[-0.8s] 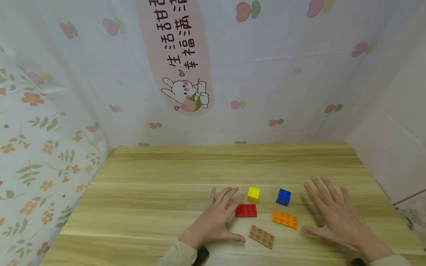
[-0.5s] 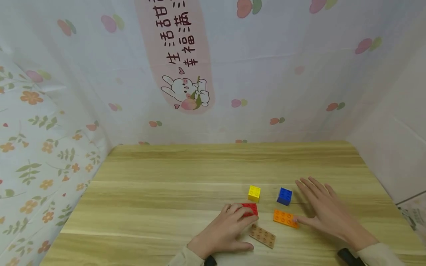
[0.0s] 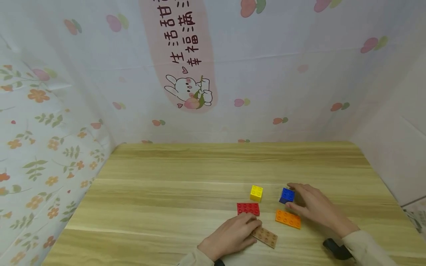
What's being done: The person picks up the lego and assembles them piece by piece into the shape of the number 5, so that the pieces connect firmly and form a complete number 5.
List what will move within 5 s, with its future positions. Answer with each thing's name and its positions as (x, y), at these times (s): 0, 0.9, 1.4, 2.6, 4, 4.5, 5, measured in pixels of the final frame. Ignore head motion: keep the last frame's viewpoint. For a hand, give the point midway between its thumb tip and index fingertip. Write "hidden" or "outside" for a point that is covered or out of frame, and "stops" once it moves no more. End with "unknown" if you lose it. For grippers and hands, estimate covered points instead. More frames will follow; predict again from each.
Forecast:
blue square lego brick: (287, 196) (280, 211) (278, 226) (275, 228) (274, 232) stops
right hand: (289, 195) (284, 213) (280, 230) (278, 232) (262, 209) (257, 207) (258, 207)

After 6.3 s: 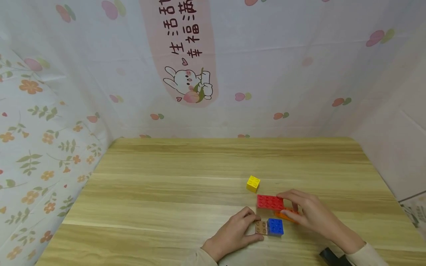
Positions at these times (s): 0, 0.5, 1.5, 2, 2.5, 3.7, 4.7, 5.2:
red flat lego plate: (270, 202) (271, 208) (273, 220) (271, 223) stops
left hand: (266, 230) (265, 215) (265, 220) (265, 223) (264, 224) (265, 225) (265, 226) (265, 222)
right hand: (281, 205) (282, 212) (285, 224) (284, 227) stops

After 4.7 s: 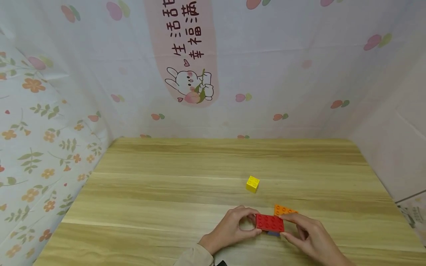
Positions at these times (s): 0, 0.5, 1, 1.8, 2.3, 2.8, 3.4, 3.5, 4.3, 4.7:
yellow square lego brick: (252, 184) (252, 184) (252, 184) (252, 184) (251, 183) (257, 184) (263, 189) (263, 191) (264, 211) (263, 215)
left hand: (264, 225) (264, 221) (263, 222) (263, 223) (263, 222) (263, 221) (256, 216) (256, 216) (256, 211) (256, 210)
right hand: (283, 228) (282, 228) (283, 218) (261, 191) (256, 188) (262, 187) (268, 192) (269, 193) (268, 213) (267, 217)

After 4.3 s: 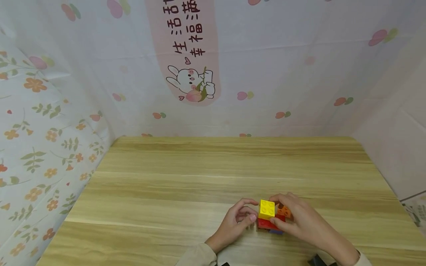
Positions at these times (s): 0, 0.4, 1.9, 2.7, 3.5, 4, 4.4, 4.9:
yellow square lego brick: (267, 210) (266, 214) (266, 217) stops
orange flat lego plate: (284, 211) (284, 211) (284, 211) (284, 211) (284, 211) (284, 211) (288, 212) (289, 203)
left hand: (259, 210) (258, 209) (264, 214) (264, 214) (264, 213) (259, 202) (265, 205) (265, 203)
right hand: (271, 212) (270, 216) (269, 218) (270, 219) (272, 221) (297, 215) (296, 216) (298, 207)

